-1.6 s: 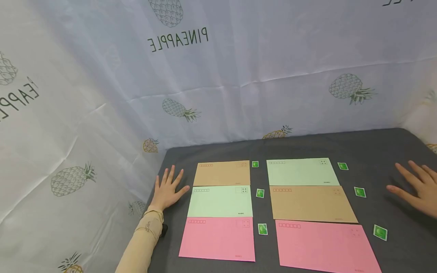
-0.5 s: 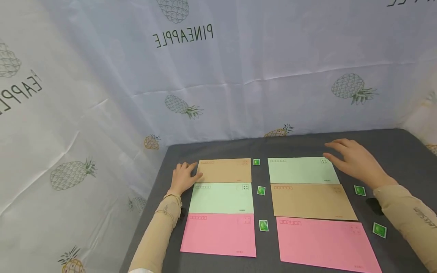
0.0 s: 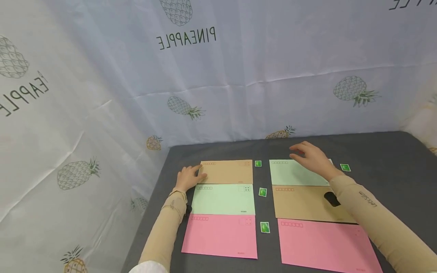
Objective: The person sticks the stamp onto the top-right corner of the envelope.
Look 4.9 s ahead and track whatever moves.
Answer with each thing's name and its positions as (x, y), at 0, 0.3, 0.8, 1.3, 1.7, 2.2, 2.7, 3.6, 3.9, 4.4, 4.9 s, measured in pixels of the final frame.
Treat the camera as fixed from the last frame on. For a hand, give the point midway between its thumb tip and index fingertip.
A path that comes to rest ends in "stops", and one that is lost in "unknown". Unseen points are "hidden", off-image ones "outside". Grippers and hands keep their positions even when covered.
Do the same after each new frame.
green postage stamp: (258, 164) (258, 164) (258, 164) (258, 164) (257, 163) (257, 162) (249, 159) (241, 162) stops
right hand: (292, 153) (278, 155) (263, 159) (260, 161) (259, 162) (259, 161) (252, 157) (245, 160) (244, 160) (243, 160) (241, 163)

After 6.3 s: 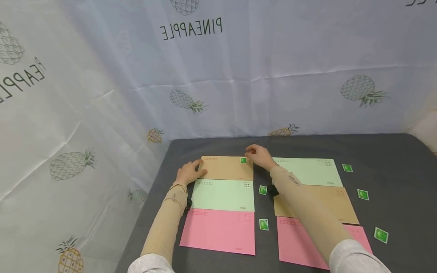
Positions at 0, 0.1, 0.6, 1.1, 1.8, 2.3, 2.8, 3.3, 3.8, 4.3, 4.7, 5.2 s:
green postage stamp: (348, 168) (348, 168) (348, 168) (348, 168) (348, 168) (348, 168) (348, 168) (348, 167) (348, 167) (348, 168) (346, 166) (333, 161)
left hand: (204, 166) (204, 164) (218, 156) (242, 154) (272, 159) (283, 166) (284, 172) stops
right hand: (246, 152) (247, 151) (259, 145) (279, 144) (318, 152) (336, 157) (356, 164) (355, 166) (354, 166) (355, 166) (353, 164) (336, 157)

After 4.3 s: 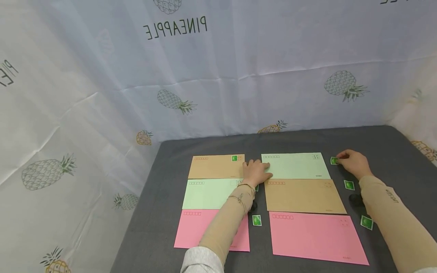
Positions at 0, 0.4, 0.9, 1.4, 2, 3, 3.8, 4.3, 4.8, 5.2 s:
green postage stamp: (335, 161) (332, 159) (320, 155) (311, 155) stops
left hand: (273, 170) (273, 170) (273, 170) (273, 170) (273, 170) (273, 170) (272, 168) (272, 167) (269, 165) (264, 166)
right hand: (341, 160) (339, 157) (323, 152) (314, 154) (313, 155) (312, 157) (311, 157) (311, 156) (302, 152) (289, 155)

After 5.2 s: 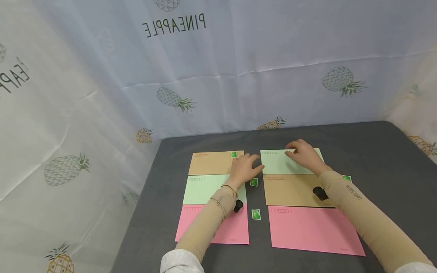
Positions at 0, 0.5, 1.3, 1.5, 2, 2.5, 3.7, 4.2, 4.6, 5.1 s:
green postage stamp: (254, 182) (254, 182) (254, 182) (254, 182) (255, 182) (255, 182) (251, 182) (240, 178) (236, 179) (234, 178)
left hand: (263, 163) (250, 164) (215, 180) (207, 186) (194, 195) (189, 199) stops
right hand: (288, 151) (268, 161) (254, 177) (253, 181) (253, 184) (254, 182) (253, 182) (243, 178) (238, 177) (236, 178)

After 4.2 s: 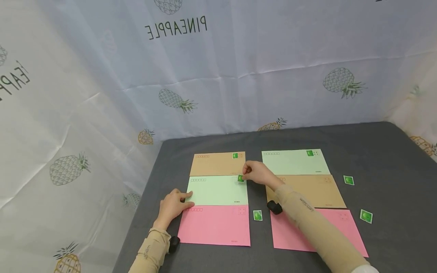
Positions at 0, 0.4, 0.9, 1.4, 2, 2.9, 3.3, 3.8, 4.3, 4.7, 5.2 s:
left hand: (191, 201) (191, 201) (191, 201) (191, 200) (191, 199) (191, 200) (191, 199) (191, 199) (192, 196) (203, 188) (224, 180)
right hand: (244, 178) (239, 178) (237, 178) (235, 177) (235, 178) (235, 180) (235, 179) (235, 180) (233, 178) (235, 173) (251, 167)

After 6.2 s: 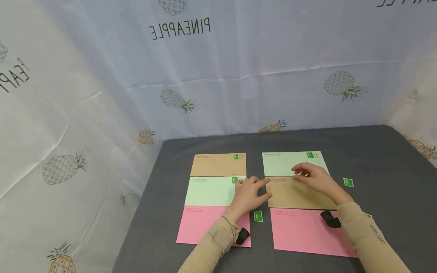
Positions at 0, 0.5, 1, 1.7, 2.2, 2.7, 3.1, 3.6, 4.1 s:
green postage stamp: (348, 182) hidden hidden (348, 182) (347, 181) (347, 181) (339, 176) (324, 178) (322, 181)
left hand: (272, 189) (280, 197) stops
right hand: (294, 175) (317, 175) (343, 176) (359, 182) (358, 184) (357, 183) (346, 177) (331, 179) (329, 181)

